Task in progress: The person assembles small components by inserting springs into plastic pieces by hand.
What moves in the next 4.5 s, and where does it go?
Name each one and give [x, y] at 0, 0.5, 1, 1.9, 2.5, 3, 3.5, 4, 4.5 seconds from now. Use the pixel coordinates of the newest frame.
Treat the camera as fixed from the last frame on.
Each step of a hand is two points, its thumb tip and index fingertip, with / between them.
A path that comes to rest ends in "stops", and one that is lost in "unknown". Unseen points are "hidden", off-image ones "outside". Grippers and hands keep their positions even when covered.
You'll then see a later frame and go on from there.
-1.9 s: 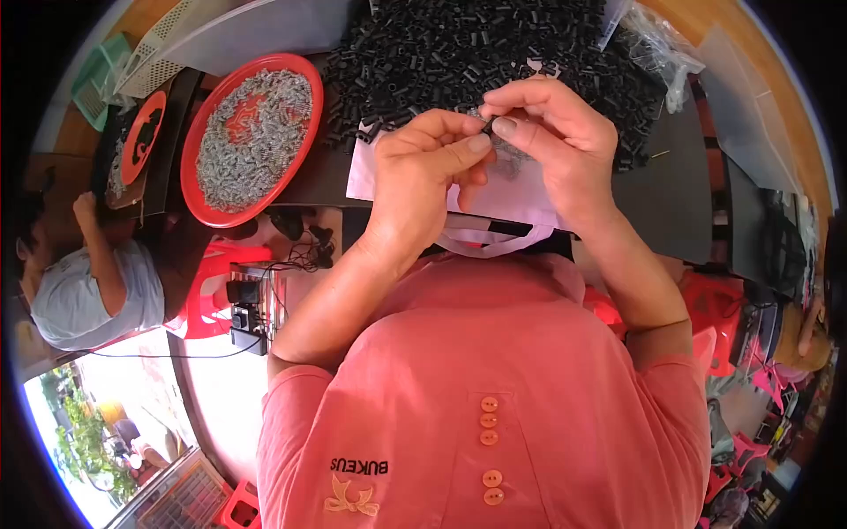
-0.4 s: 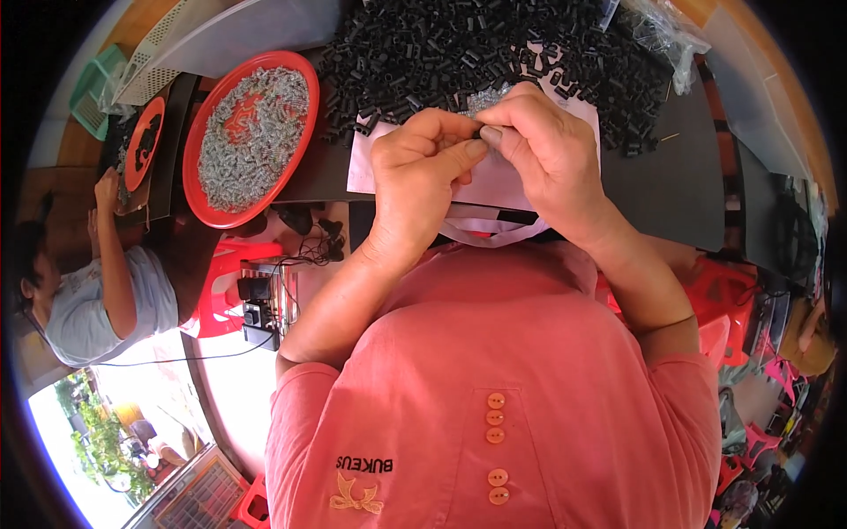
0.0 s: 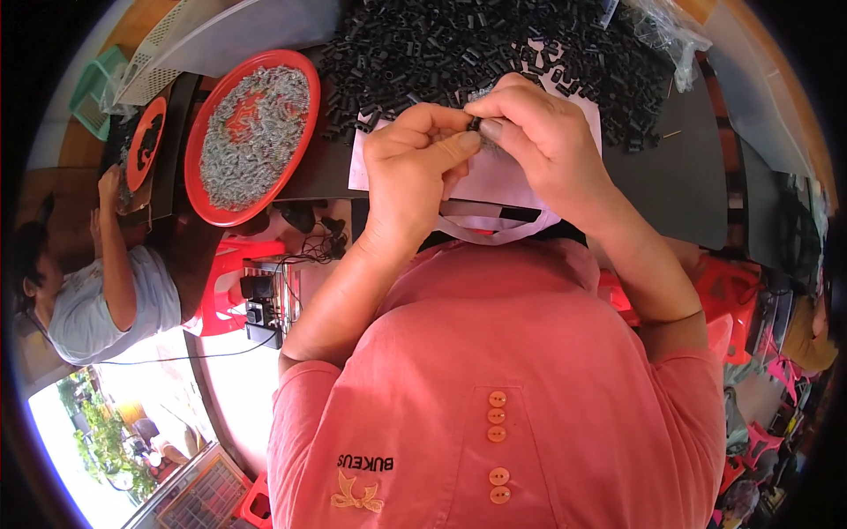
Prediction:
small black plastic assembly: [474, 126] [490, 133] hidden hidden hidden hidden hidden hidden hidden
black plastic housing: hidden hidden hidden hidden [561, 79] [524, 78] [507, 93] [488, 116] [460, 122]
left hand: [474, 138]/[470, 128] [487, 142]/[489, 142] outside [526, 83]/[529, 76] [554, 87]/[549, 82] [531, 88]/[523, 75] [507, 102]/[506, 89] [487, 126]/[489, 115] [461, 134]/[464, 112]
right hand: [495, 129]/[482, 116] [485, 153]/[498, 129] [587, 97]/[589, 77] [561, 118]/[555, 110] [572, 78]/[573, 80] [537, 80]/[535, 84] [530, 82]/[526, 74] [543, 82]/[541, 76] [559, 43]/[549, 37]

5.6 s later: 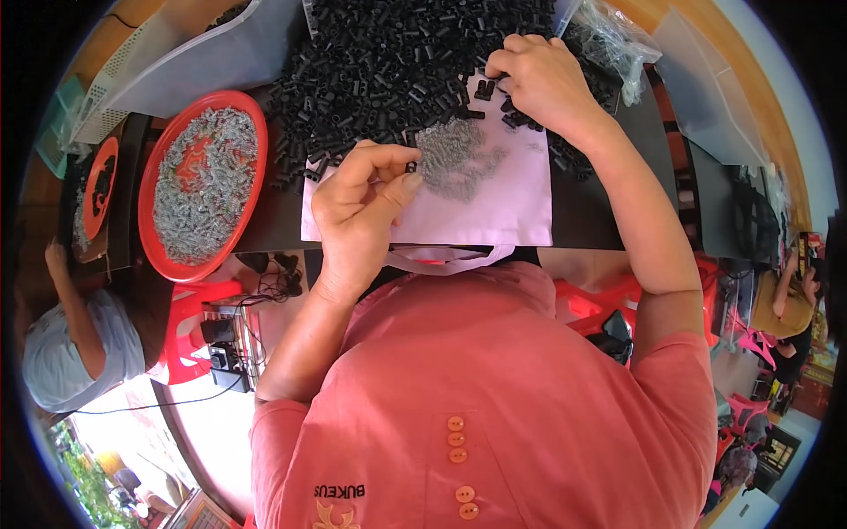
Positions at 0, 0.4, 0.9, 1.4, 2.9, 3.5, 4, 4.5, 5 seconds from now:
black plastic housing: [412, 168] [414, 169] [413, 165] [411, 151] stops
black plastic insert: hidden hidden hidden [434, 135] [410, 145] [402, 149] [403, 145] [403, 149] [406, 143]
left hand: [418, 181]/[413, 158] [419, 184]/[417, 160] [418, 179]/[419, 157] [415, 165]/[416, 145] [410, 163]/[407, 151] unknown
right hand: [512, 80]/[499, 75] [512, 73]/[501, 69] [500, 80]/[492, 76] [448, 141]/[447, 135] [421, 145]/[409, 135] [423, 144]/[405, 137] [412, 140]/[408, 136] [423, 158]/[415, 145] [430, 148]/[421, 138]

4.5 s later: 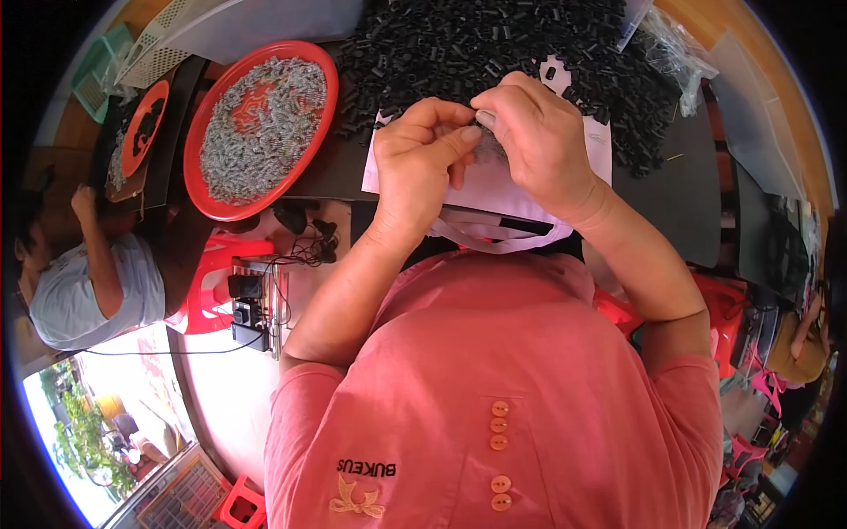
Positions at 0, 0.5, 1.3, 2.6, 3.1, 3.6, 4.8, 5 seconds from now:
black plastic housing: [475, 123] [477, 120] [472, 118] outside hidden hidden hidden hidden
black plastic insert: [475, 115] [479, 109] [474, 114] outside hidden hidden hidden hidden
black plastic housing: hidden hidden hidden hidden [536, 67] [534, 102] [434, 127] [439, 127]
left hand: [475, 130]/[474, 122] [475, 129]/[472, 121] [468, 128]/[467, 123] outside [534, 70]/[535, 68] [526, 99]/[523, 97] [433, 137]/[439, 117] [437, 134]/[440, 118]
right hand: [494, 127]/[488, 112] [501, 119]/[495, 106] [488, 128]/[480, 109] [549, 69]/[539, 56] [545, 74]/[544, 66] [575, 109]/[572, 103] [587, 128]/[578, 119] [578, 138]/[569, 127]

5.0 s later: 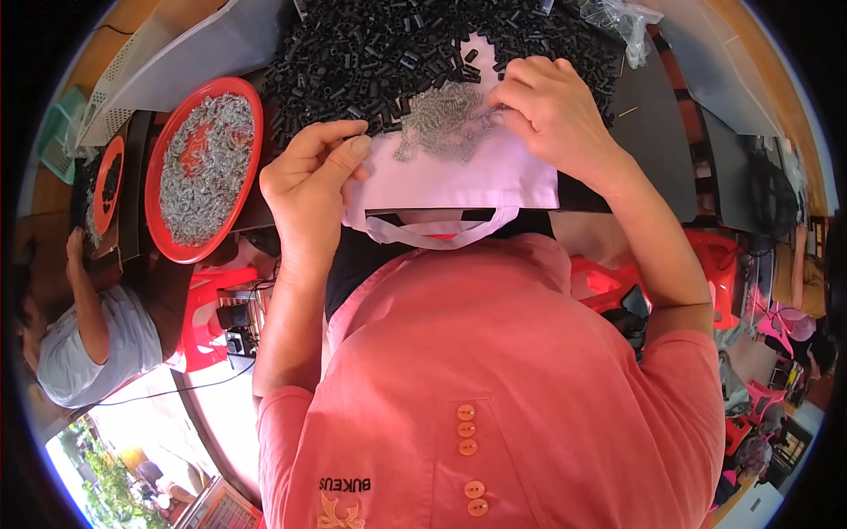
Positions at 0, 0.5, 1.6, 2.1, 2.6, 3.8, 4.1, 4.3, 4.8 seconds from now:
black plastic housing: [361, 134] [358, 148] [357, 149] [416, 127] [412, 117] [411, 117] [412, 117] [405, 117] [426, 134]
small metal spring: hidden hidden [514, 92] [476, 94] [419, 112] [422, 116] [421, 119] [422, 121] hidden
left hand: [360, 141]/[361, 125] [365, 150]/[364, 139] [370, 148]/[366, 139] [436, 136]/[427, 107] [406, 125]/[414, 107] [414, 123]/[414, 103] [407, 123]/[408, 109] [404, 121]/[404, 107] [426, 145]/[410, 107]
right hand: [514, 112]/[501, 103] [518, 114]/[506, 106] [522, 100]/[519, 94] [485, 101]/[482, 93] [434, 120]/[429, 112] [433, 126]/[430, 117] [433, 132]/[429, 123] [440, 128]/[431, 118] [443, 114]/[426, 84]

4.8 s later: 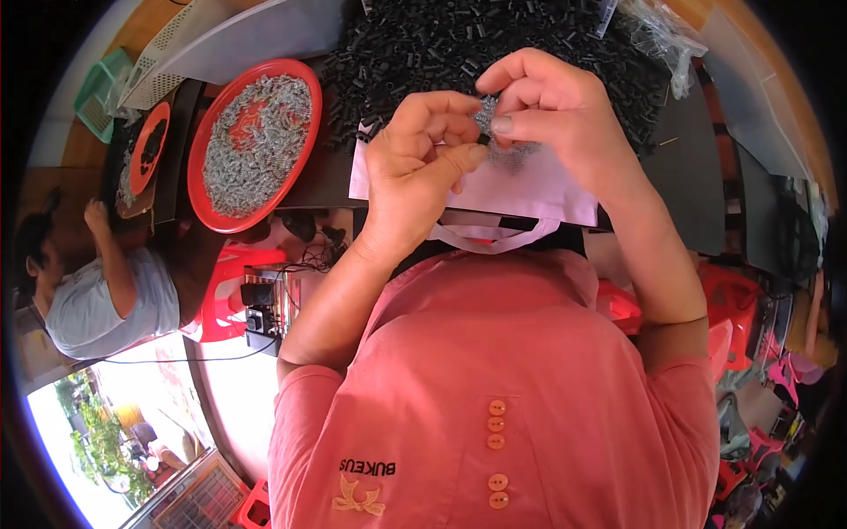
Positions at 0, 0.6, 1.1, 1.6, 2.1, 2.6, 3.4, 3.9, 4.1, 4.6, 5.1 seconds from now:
black plastic housing: [483, 139] [482, 147] [482, 148] [476, 142] [485, 135] [488, 139] [472, 144] [455, 142] stops
left hand: [482, 150]/[471, 111] [483, 160]/[465, 143] [484, 159]/[464, 148] [484, 152]/[461, 135] [481, 147]/[482, 130] [488, 153]/[485, 139] [474, 158]/[471, 147] [450, 156]/[455, 136] [448, 158]/[451, 138] stops
right hand: [502, 122]/[487, 92] [490, 135]/[479, 119] [489, 137]/[475, 121] [486, 133]/[475, 119] [502, 130]/[497, 112] [509, 131]/[505, 115] [483, 135]/[485, 120] [536, 54]/[529, 44] [543, 58]/[524, 45] [527, 65]/[518, 56] [522, 70]/[519, 58]

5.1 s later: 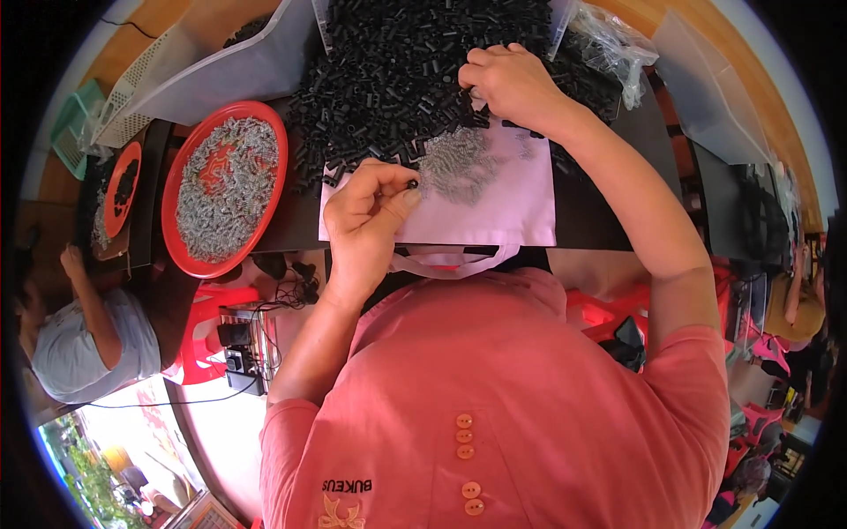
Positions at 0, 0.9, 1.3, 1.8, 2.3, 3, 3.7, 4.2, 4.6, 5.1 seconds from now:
black plastic housing: [413, 184] [412, 161] [412, 165] [418, 171] [420, 176] [418, 179] [418, 176] [413, 172] [418, 164] [421, 165]
black plastic insert: hidden [414, 151] [411, 157] [418, 163] [419, 170] [418, 174] [417, 172] [413, 164] [417, 156] [421, 157]
left hand: [415, 197]/[414, 181] [412, 167]/[410, 156] [414, 171]/[411, 163] [422, 179]/[417, 170] [421, 184]/[418, 177] [425, 188]/[417, 181] [419, 185]/[418, 177] [415, 183]/[411, 174] [418, 173]/[415, 160] [419, 174]/[420, 162]
right hand: [477, 101]/[474, 89] [423, 149]/[411, 148] [424, 162]/[419, 154] [433, 158]/[428, 153] [434, 174]/[432, 161] [425, 164]/[438, 157] [432, 165]/[433, 156] [433, 184]/[424, 164] [427, 176]/[421, 149] [432, 182]/[427, 151]

